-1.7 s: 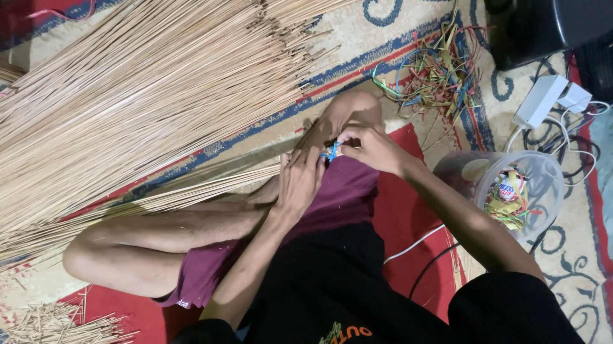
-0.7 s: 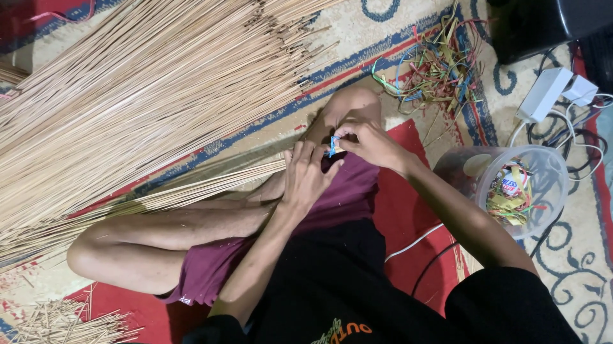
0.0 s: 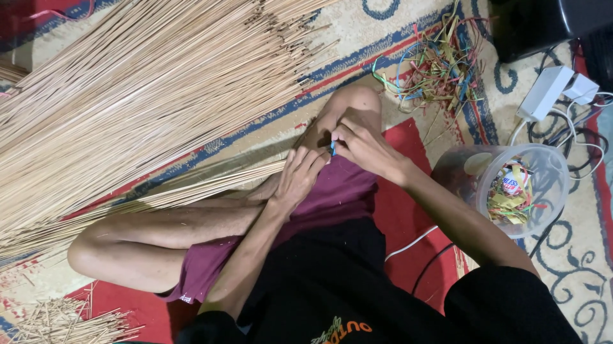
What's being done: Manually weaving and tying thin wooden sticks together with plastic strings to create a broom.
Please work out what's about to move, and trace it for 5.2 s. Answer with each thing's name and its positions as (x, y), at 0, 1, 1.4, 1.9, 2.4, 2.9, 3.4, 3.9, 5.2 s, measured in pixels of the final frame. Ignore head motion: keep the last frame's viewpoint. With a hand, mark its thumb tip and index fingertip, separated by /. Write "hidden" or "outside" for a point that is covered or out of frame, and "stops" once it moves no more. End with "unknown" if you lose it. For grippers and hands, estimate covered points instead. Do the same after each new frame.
thin stick bundle tied with blue string: (158, 198) (156, 197) (157, 197) (157, 197) (157, 197) (157, 199) (132, 210) (66, 225) outside
left hand: (321, 160)/(326, 160) (316, 154)/(312, 151) (317, 151)/(319, 149) (324, 156)/(323, 148) (319, 153)/(316, 159) (319, 150)/(317, 157) (265, 173)/(267, 179) (180, 175)/(151, 168) (177, 166)/(168, 151)
right hand: (335, 144)/(337, 139) (337, 139)/(339, 136) (336, 140)/(335, 135) (336, 140)/(335, 135) (340, 141)/(340, 140) (338, 138)/(344, 138) (342, 141)/(339, 134) (382, 48)/(401, 71) (233, 110)/(267, 130)

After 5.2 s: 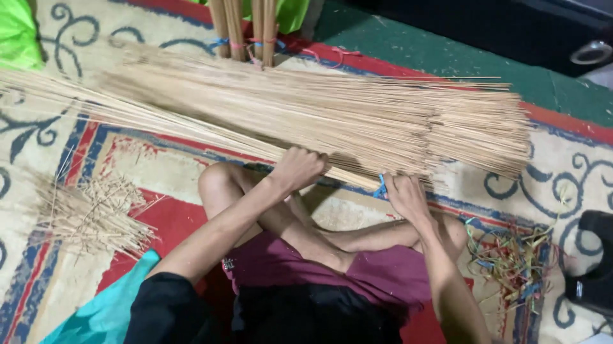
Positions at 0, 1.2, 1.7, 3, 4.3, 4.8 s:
thin stick bundle tied with blue string: (192, 129) (51, 130) (70, 134) (130, 134) stops
left hand: (316, 175)/(319, 163) (127, 140)/(127, 137) (151, 152)/(152, 147) (218, 119)/(210, 119) (259, 149)/(261, 138) (259, 125)/(257, 126)
right hand: (385, 173)/(392, 201) (227, 148)/(234, 157) (235, 156)/(238, 156) (387, 165)/(382, 166) (389, 167)/(396, 173) (409, 151)/(408, 153)

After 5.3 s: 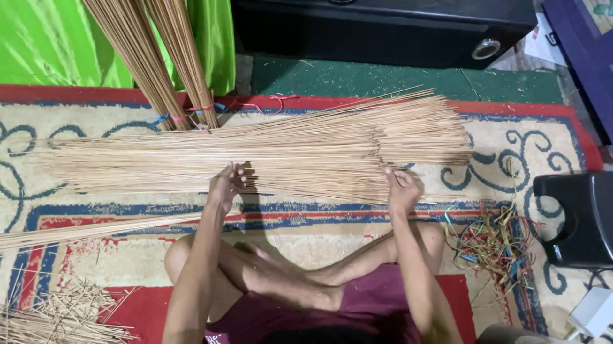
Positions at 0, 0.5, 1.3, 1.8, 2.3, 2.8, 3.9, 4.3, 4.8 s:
single long thin wooden stick: (287, 168) (330, 177) (418, 185) (445, 198) (427, 220) (452, 227) (447, 236) (454, 228) (460, 234)
left hand: (231, 162)/(240, 167) (208, 162)/(219, 159) (265, 188)/(281, 191) (290, 204)/(285, 184) (315, 219)/(318, 217) (327, 223)/(332, 221) (306, 223)/(314, 226) (316, 232)/(323, 221) (305, 223)/(314, 230)
right hand: (389, 172)/(396, 174) (439, 181)/(460, 190) (382, 183)/(373, 189) (401, 188)/(391, 199) (389, 210)/(379, 219) (340, 220)/(337, 221) (347, 222)/(337, 223) (359, 219)/(347, 220) (333, 235)/(330, 235)

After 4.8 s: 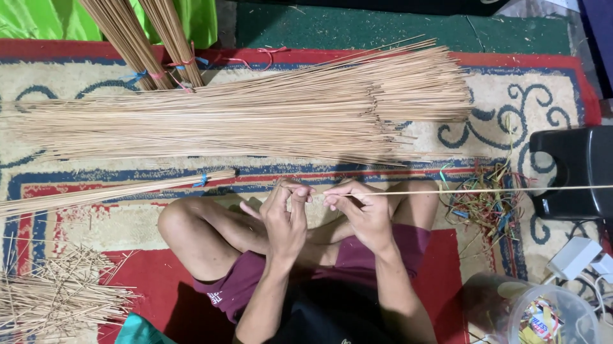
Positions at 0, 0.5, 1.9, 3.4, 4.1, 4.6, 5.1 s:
single long thin wooden stick: (460, 191) (423, 206) (398, 185) (431, 201) (471, 205) (484, 230) (474, 222)
left hand: (299, 185)/(310, 192) (294, 182)/(306, 196) (306, 174)/(313, 175) (332, 189)/(338, 191) (311, 180)/(328, 192) (331, 202)/(339, 214) (312, 201)/(320, 214)
right hand: (329, 196)/(326, 196) (332, 198)/(324, 200) (357, 181)/(348, 181) (381, 187)/(367, 190) (361, 197)/(355, 199) (389, 208)/(379, 210) (397, 208)/(381, 207)

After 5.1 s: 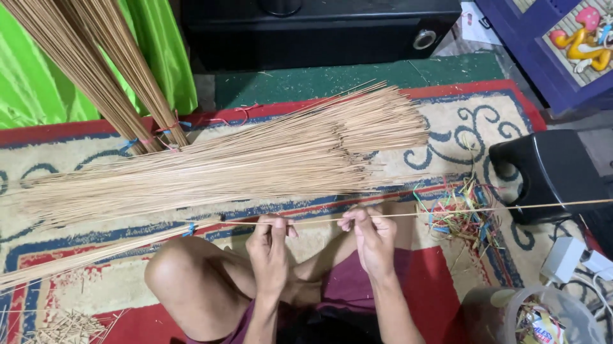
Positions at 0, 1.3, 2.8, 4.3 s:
single long thin wooden stick: (421, 214) (363, 198) (349, 218) (302, 211)
left hand: (279, 219)/(290, 230) (273, 204)/(287, 207) (262, 225)/(278, 227) (280, 212)/(286, 212)
right hand: (358, 215)/(346, 218) (331, 198)/(321, 200) (319, 230)/(319, 243) (333, 199)/(321, 205)

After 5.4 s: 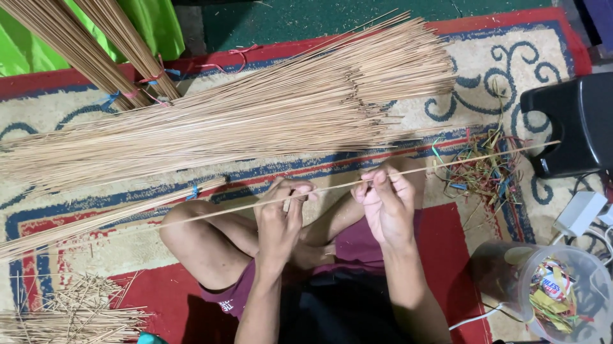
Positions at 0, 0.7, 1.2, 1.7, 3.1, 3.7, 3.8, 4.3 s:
single long thin wooden stick: (330, 188) (358, 188) (307, 194) (348, 187) (351, 188) (348, 188) (344, 188) (356, 185)
left hand: (304, 185)/(313, 187) (296, 191)/(308, 193) (293, 192)/(303, 195) (285, 190)/(300, 190) (335, 191)/(335, 191) (309, 186)/(315, 188) (305, 185)/(312, 189) (295, 188)/(299, 193)
right hand: (379, 172)/(367, 177) (327, 194)/(321, 199) (341, 182)/(325, 198) (330, 196)/(323, 189) (372, 182)/(355, 188) (340, 189)/(330, 202) (330, 197)/(324, 200) (330, 186)/(325, 187)

